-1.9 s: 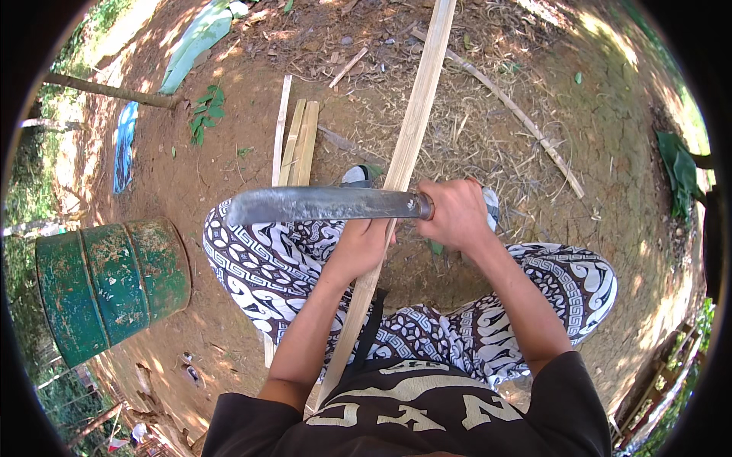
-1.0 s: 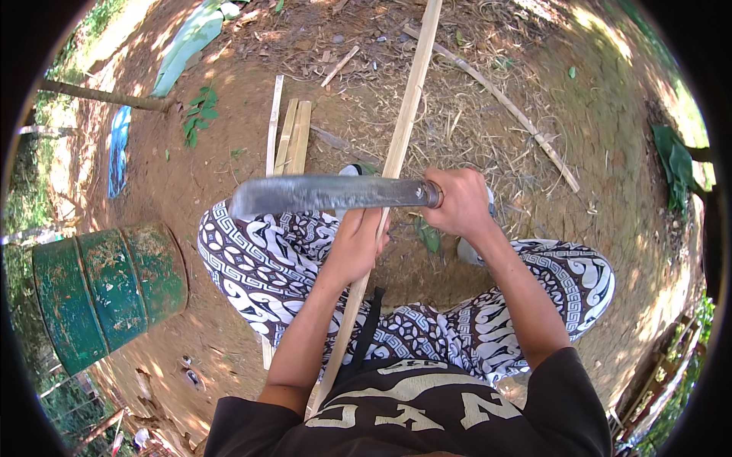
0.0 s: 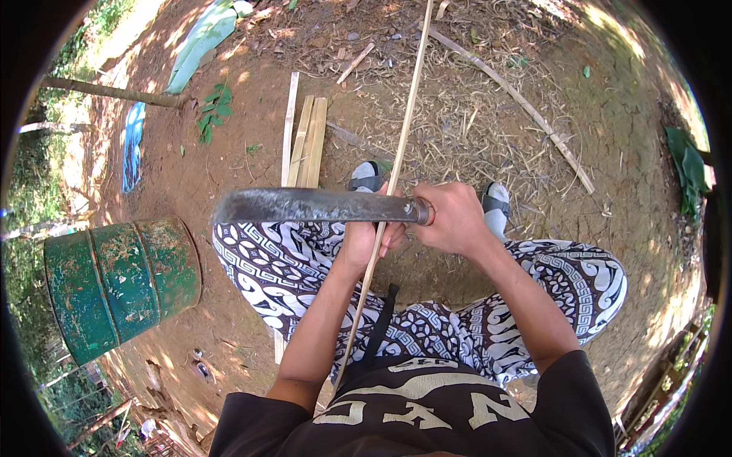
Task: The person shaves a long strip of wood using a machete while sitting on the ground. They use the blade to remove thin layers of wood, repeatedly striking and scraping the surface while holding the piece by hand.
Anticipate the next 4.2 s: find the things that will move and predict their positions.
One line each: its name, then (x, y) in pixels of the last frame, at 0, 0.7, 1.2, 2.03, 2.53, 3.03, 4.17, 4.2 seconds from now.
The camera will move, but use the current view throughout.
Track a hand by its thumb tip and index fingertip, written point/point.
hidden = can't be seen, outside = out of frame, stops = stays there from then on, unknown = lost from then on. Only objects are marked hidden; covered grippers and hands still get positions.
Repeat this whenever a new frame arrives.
machete: (329, 206) (503, 67) (327, 201) (482, 63) (349, 113) (387, 107) (498, 80) (475, 81)
long pale wood strip: (392, 185) (396, 191) (396, 177) (402, 188) (399, 189) (397, 183) (372, 189) (372, 188)
left hand: (378, 183)/(394, 215) (381, 195)/(385, 232) (378, 175)/(388, 202) (384, 184)/(395, 205) (378, 173)/(398, 189) (381, 183)/(399, 221) (366, 192)/(371, 218) (366, 189)/(372, 215)
right hand: (418, 217)/(423, 207) (501, 133)/(508, 137) (420, 213)/(430, 208) (502, 131)/(507, 133) (398, 183)/(414, 197) (434, 177)/(450, 184) (493, 129)/(496, 135) (479, 135)/(483, 140)

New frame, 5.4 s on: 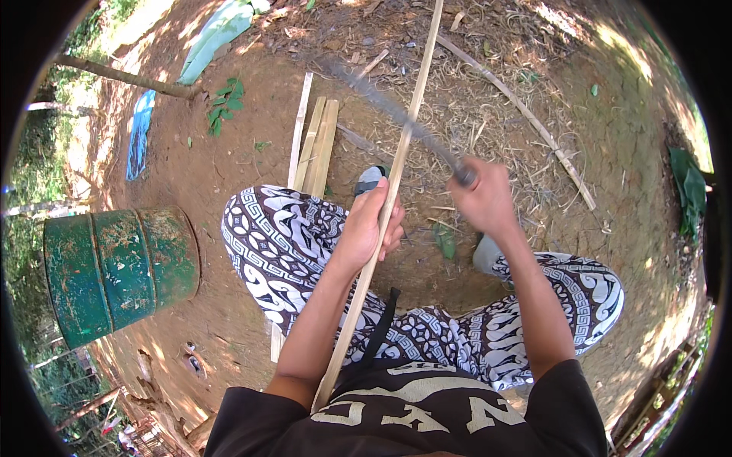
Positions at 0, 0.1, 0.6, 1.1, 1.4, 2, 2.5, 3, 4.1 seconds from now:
machete: (398, 114) (350, 182) (340, 229) (417, 95) (363, 192) (485, 79) (478, 72) (345, 184) (362, 189)
long pale wood strip: (393, 189) (399, 174) (401, 194) (405, 192) (411, 177) (407, 196) (431, 201) (404, 175) (410, 169)
left hand: (380, 178)/(394, 216) (380, 178)/(395, 218) (389, 198)/(397, 228) (395, 185)/(402, 220) (395, 196)/(407, 217) (401, 194)/(403, 222) (411, 210)/(425, 237) (392, 199)/(399, 224) (392, 197)/(399, 227)
right hand: (457, 180)/(467, 184) (434, 208)/(441, 205) (431, 222)/(432, 209) (473, 170)/(477, 172) (450, 206)/(455, 200) (475, 148)/(480, 164) (454, 133)/(471, 158) (433, 204)/(437, 198) (451, 187)/(456, 185)

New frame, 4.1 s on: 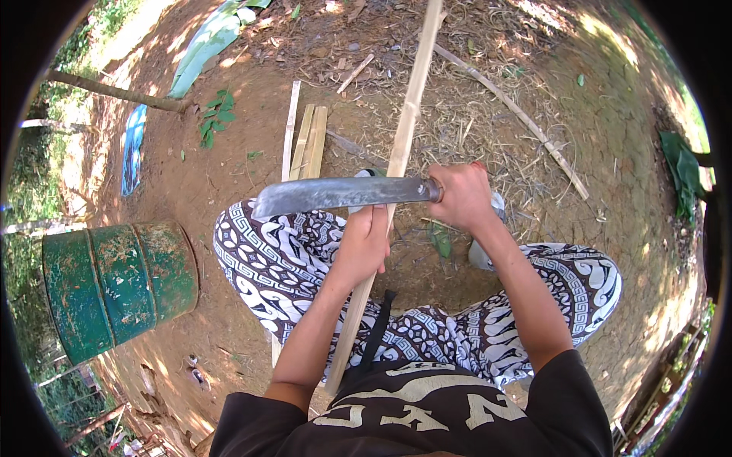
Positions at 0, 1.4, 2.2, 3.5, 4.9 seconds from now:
machete: (352, 192) (538, 100) (451, 100) (414, 139) (411, 157)
long pale wood strip: (397, 169) (393, 174) (386, 167) (398, 180) (414, 193)
left hand: (381, 198)/(389, 228) (378, 212)/(374, 239) (371, 205)/(369, 236) (382, 208)/(385, 240) (409, 203)/(404, 220)
right hand: (441, 185)/(446, 183) (521, 144)/(521, 152) (462, 165)/(465, 175) (476, 167)/(481, 163) (465, 176)/(471, 172)

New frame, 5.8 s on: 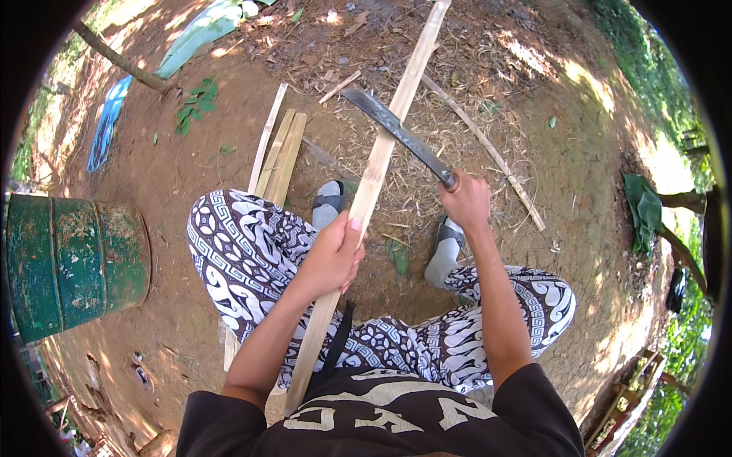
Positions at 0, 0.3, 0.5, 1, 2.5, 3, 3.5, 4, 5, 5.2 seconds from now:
machete: (403, 135) (431, 147) (460, 138) (476, 145) (437, 121) (346, 183) (361, 181) (362, 177) (455, 152) (453, 156)
long pale wood strip: (365, 200) (394, 196) (398, 208) (371, 195) (389, 204) (382, 209) (395, 210) (373, 207) (389, 226) (386, 235)
left hand: (361, 222)/(365, 240) (371, 237)/(371, 255) (381, 237)/(374, 253) (353, 236)/(356, 254) (366, 247)/(367, 264) (355, 239)/(362, 267) (356, 245)/(364, 273) (347, 238)/(354, 260) (320, 309)/(317, 331) (293, 351)/(292, 374)
right hand: (449, 184)/(454, 181) (473, 182)/(480, 175) (502, 185)/(508, 182) (463, 178)/(468, 186) (445, 181)/(450, 188) (426, 202)/(432, 201) (439, 199)/(442, 197) (432, 208)/(436, 205) (474, 195)/(477, 196) (487, 191)/(488, 189)

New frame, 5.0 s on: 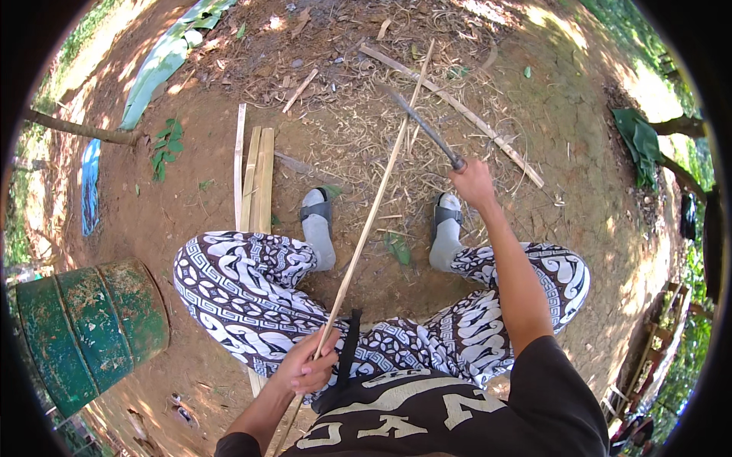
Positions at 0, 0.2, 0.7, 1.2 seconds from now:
machete: (426, 128) (425, 132) (462, 104) (390, 77)
long pale wood strip: (368, 228) (369, 236) (364, 245) (352, 195)
left hand: (319, 328)/(319, 351) (304, 373)/(307, 396) (303, 359)/(312, 382) (326, 250)/(347, 267)
right hand: (456, 168)/(460, 169) (469, 160)/(471, 158) (467, 143)/(467, 154) (445, 156)/(462, 169)

